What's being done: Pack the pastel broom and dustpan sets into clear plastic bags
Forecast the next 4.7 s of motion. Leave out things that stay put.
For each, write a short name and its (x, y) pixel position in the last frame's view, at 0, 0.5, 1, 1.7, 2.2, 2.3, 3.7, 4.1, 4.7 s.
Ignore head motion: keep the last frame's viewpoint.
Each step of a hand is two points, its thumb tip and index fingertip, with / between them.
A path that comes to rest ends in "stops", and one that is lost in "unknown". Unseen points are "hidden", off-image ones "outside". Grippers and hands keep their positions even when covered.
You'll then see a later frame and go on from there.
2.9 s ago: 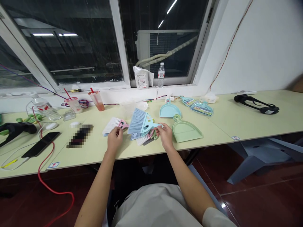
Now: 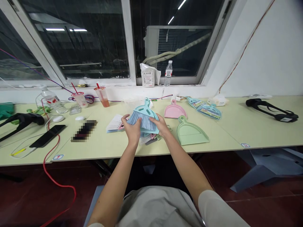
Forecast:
blue hand broom: (143, 116) (145, 120) (143, 126) (144, 127) (142, 130) (142, 130) (158, 113) (163, 112) (165, 112)
blue dustpan: (147, 119) (146, 122) (144, 128) (145, 129) (144, 132) (144, 133) (158, 113) (166, 111) (169, 111)
left hand: (140, 118)/(130, 115) (137, 117)/(132, 114) (141, 120)/(140, 121) (141, 121)/(139, 123) (144, 118)/(140, 121) (144, 117)/(140, 121) (135, 110)/(134, 111) (144, 117)/(140, 116) (146, 116)/(144, 115)
right hand: (150, 117)/(151, 115) (150, 121)/(150, 117) (148, 121)/(148, 118) (149, 122)/(151, 121) (147, 123)/(149, 123) (147, 124)/(149, 123) (165, 111)/(165, 110) (172, 112)/(171, 111) (174, 112)/(173, 111)

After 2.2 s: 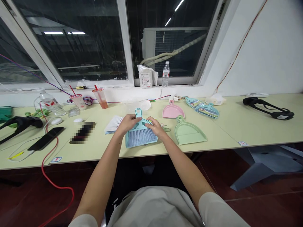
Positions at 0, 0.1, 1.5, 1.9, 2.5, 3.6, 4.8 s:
blue hand broom: (140, 131) (140, 131) (156, 114) (161, 112) (163, 112) (158, 114) (136, 108)
blue dustpan: (141, 133) (141, 133) (155, 113) (163, 111) (166, 111) (161, 114) (135, 108)
yellow label card: hidden hidden hidden hidden (146, 117) (154, 116) (135, 110)
left hand: (142, 119)/(138, 122) (142, 118)/(137, 122) (132, 111)/(132, 112) (142, 118)/(138, 117) (144, 117)/(142, 115) (153, 108)/(153, 103) (128, 109)/(129, 109)
right hand: (145, 124)/(147, 123) (145, 124)/(147, 123) (163, 111)/(162, 111) (170, 112)/(169, 111) (172, 113)/(170, 112) (165, 112)/(162, 111) (156, 107)/(157, 107)

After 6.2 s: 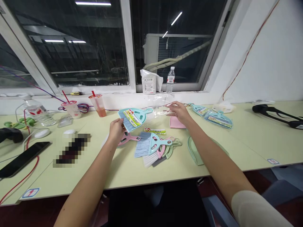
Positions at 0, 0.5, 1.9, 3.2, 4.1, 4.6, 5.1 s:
blue hand broom: (134, 117) (138, 120) (150, 125) (151, 125) (152, 125) (154, 116) (153, 126)
blue dustpan: (134, 119) (138, 121) (149, 127) (150, 126) (151, 126) (154, 117) (153, 127)
yellow label card: (133, 118) (135, 120) (147, 125) (147, 125) (149, 125) (151, 114) (150, 122)
clear plastic bag: (160, 106) (171, 119) (178, 125) (178, 135) (176, 135) (168, 121) (174, 131)
left hand: (126, 119)/(126, 119) (130, 120)/(130, 120) (138, 124)/(141, 125) (138, 123)/(132, 119) (137, 125)/(136, 122) (134, 116)/(137, 120) unknown
right hand: (169, 108)/(171, 106) (170, 119)/(171, 112) (165, 121)/(162, 118) (167, 114)/(171, 122) (168, 115)/(170, 121) (168, 114)/(171, 119) (165, 119)/(168, 122)

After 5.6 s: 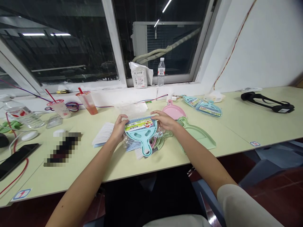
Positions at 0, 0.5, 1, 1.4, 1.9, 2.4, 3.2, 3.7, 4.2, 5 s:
blue hand broom: (142, 130) (142, 128) (147, 127) (152, 125) (156, 126) (158, 126) (148, 124) (149, 126) (148, 126) (144, 125)
blue dustpan: (142, 131) (142, 129) (147, 127) (152, 126) (156, 126) (158, 126) (148, 125) (149, 126) (148, 127) (144, 125)
yellow label card: (140, 124) (141, 123) (144, 122) (149, 120) (152, 122) (153, 122) (146, 120) (147, 123) (154, 116) (140, 121)
clear plastic bag: (142, 131) (142, 129) (145, 127) (149, 124) (152, 126) (154, 126) (146, 123) (147, 125) (147, 125) (142, 124)
left hand: (130, 120)/(127, 117) (127, 116)/(128, 117) (130, 118)/(131, 117) (131, 120)/(135, 118) (135, 127)/(139, 126) (136, 126)/(139, 128) (130, 116)/(127, 124) (135, 120)/(130, 125) (132, 118)/(129, 126) (129, 118)/(126, 125)
right hand: (151, 118)/(151, 114) (153, 117)/(154, 114) (155, 116)/(158, 113) (159, 115)/(160, 112) (161, 114)/(161, 111) (160, 115)/(161, 111) (158, 110)/(160, 109) unknown

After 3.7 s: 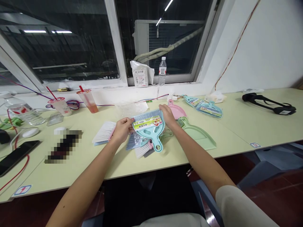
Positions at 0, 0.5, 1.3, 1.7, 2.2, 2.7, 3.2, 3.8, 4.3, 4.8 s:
blue hand broom: (149, 125) (148, 126) (144, 124) (144, 121) (143, 117) (142, 116) (136, 110) (151, 102) (151, 103) (160, 107)
blue dustpan: (149, 125) (148, 126) (144, 125) (144, 122) (143, 117) (141, 117) (135, 112) (151, 103) (151, 104) (160, 108)
yellow label card: (148, 122) (154, 116) (140, 120) (142, 119) (141, 114) (139, 114) (133, 110) (150, 102) (149, 103) (159, 107)
clear plastic bag: (148, 124) (148, 124) (142, 123) (142, 121) (142, 117) (140, 115) (134, 111) (149, 102) (149, 103) (159, 107)
left hand: (136, 119)/(130, 124) (133, 117)/(129, 125) (130, 117)/(126, 124) (128, 116)/(125, 123) (128, 116)/(125, 123) (127, 115)/(123, 122) (122, 113)/(120, 121) (136, 122)/(135, 124) (135, 122)/(137, 125) (135, 122)/(137, 126)

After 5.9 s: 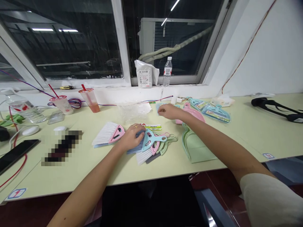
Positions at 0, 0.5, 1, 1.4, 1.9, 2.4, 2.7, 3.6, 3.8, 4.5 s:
blue hand broom: (144, 140) (144, 139) (146, 128) (140, 132) (142, 133) (141, 133) (149, 131) (140, 132) stops
green dustpan: (199, 146) (199, 146) (199, 146) (199, 146) (199, 146) (219, 147) (247, 142) (196, 118) (191, 116) (176, 132)
green broom with gray bristles: (162, 149) (162, 149) (162, 149) (162, 149) (162, 149) (162, 149) (162, 149) (170, 142) (173, 140) (165, 124)
left hand: (143, 132)/(147, 131) (140, 129)/(143, 130) (134, 120)/(130, 116) (138, 125)/(134, 122) (139, 125)/(136, 123) (137, 126)/(135, 122) (152, 129)/(153, 129) (183, 128)/(183, 126) (187, 122)/(190, 117) (165, 98)/(161, 99)
right hand: (160, 114)/(158, 114) (156, 137)/(155, 134) (160, 124)/(156, 122) (168, 115)/(164, 112) (202, 134)/(200, 131) (203, 129)/(202, 128) (210, 123)/(211, 122) unknown

